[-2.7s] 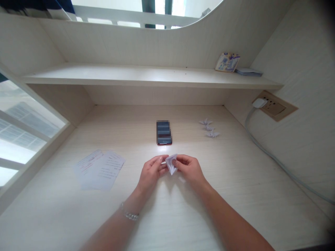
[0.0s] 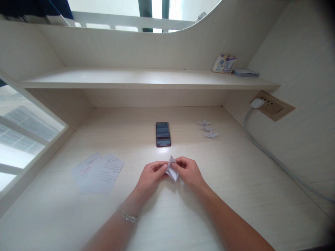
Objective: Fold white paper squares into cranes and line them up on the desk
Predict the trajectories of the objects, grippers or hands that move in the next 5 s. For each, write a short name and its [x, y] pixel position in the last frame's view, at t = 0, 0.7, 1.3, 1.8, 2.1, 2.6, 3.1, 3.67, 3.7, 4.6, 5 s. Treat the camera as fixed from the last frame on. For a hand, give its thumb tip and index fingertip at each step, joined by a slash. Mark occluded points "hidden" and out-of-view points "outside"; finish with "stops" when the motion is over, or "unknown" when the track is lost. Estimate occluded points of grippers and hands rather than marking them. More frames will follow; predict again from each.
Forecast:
partly folded white paper: [172, 169] [172, 168] [172, 170] [172, 170] [173, 169] [173, 170] [170, 168] [169, 170] [169, 170] [171, 175] [172, 177]
left hand: [169, 166]/[173, 163] [171, 167]/[175, 163] [170, 166]/[174, 163] [169, 167]/[173, 164] [170, 168]/[173, 163] [170, 166]/[173, 164] [168, 166]/[171, 161] [168, 166]/[169, 164] [167, 165]/[169, 164] [172, 169]/[173, 171] [173, 170]/[174, 173]

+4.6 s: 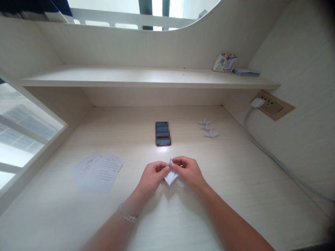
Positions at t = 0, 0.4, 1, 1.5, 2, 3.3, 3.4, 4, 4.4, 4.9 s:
partly folded white paper: [171, 174] [171, 177] [171, 176] [171, 177] [171, 178] [172, 175] [172, 173] [169, 166] [170, 171] [168, 173]
left hand: [172, 168]/[173, 170] [173, 169]/[173, 172] [173, 169]/[173, 173] [173, 170]/[172, 174] [174, 170]/[174, 175] [171, 169]/[173, 167] [171, 169]/[171, 164] [174, 173]/[171, 162] [168, 166]/[169, 164] [165, 169]/[167, 166]

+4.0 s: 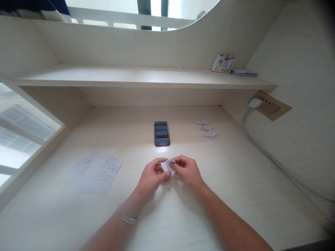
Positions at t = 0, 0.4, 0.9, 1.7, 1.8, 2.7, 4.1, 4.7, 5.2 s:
partly folded white paper: [168, 166] [169, 171] [167, 174] [169, 166] [168, 166] [171, 168] [172, 166] [167, 165] [163, 163]
left hand: [173, 174]/[170, 162] [167, 167]/[168, 165] [164, 169]/[166, 166] [169, 169]/[169, 164] [170, 169]/[170, 165] [167, 168]/[169, 171] [167, 168]/[168, 171] [165, 164]/[165, 163] [165, 163]/[164, 160]
right hand: [171, 164]/[171, 163] [170, 166]/[169, 165] [171, 166]/[168, 167] [172, 164]/[179, 162] [171, 165]/[176, 158] [170, 163]/[169, 167] [171, 164]/[171, 166] [171, 164]/[168, 162] [169, 164]/[166, 163]

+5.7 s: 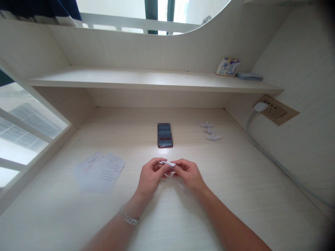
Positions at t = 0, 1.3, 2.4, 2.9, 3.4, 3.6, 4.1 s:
left hand: [169, 166]/[167, 161] [168, 166]/[170, 160] [173, 169]/[172, 168] [164, 171]/[168, 164] [167, 174]/[172, 164] [167, 171]/[172, 162] [169, 170]/[171, 163]
right hand: [173, 166]/[170, 165] [176, 163]/[172, 161] [174, 166]/[172, 169] [170, 176]/[166, 164] [180, 168]/[172, 163] [177, 169]/[170, 162] [174, 167]/[171, 164]

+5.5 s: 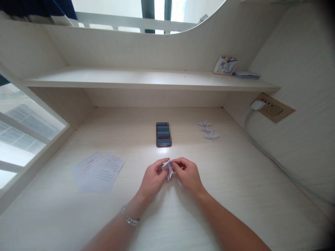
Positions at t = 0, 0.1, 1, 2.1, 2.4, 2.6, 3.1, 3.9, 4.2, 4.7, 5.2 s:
left hand: [170, 171]/[170, 160] [171, 170]/[171, 159] [172, 170]/[171, 158] [172, 172]/[170, 159] [172, 170]/[169, 159] [170, 168]/[168, 159] [171, 169]/[169, 159] [171, 168]/[173, 167] [172, 171]/[173, 174] [172, 175]/[176, 173] [170, 166]/[169, 160]

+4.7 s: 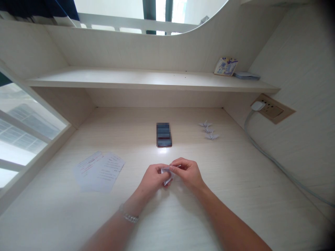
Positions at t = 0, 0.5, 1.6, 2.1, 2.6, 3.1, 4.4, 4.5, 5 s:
partly folded white paper: [167, 173] [166, 167] [171, 166] [172, 166] [170, 167] [169, 166] [173, 164] stops
left hand: [172, 175]/[177, 173] [170, 166]/[170, 160] [172, 170]/[171, 161] [170, 165]/[172, 163] [169, 164]/[169, 166] [168, 163]/[169, 166] [175, 172]/[171, 160] stops
right hand: [171, 168]/[171, 167] [171, 167]/[169, 162] [174, 163]/[171, 162] [174, 163]/[172, 164] [172, 164]/[169, 166] [172, 163]/[168, 167] [175, 161]/[174, 162] stops

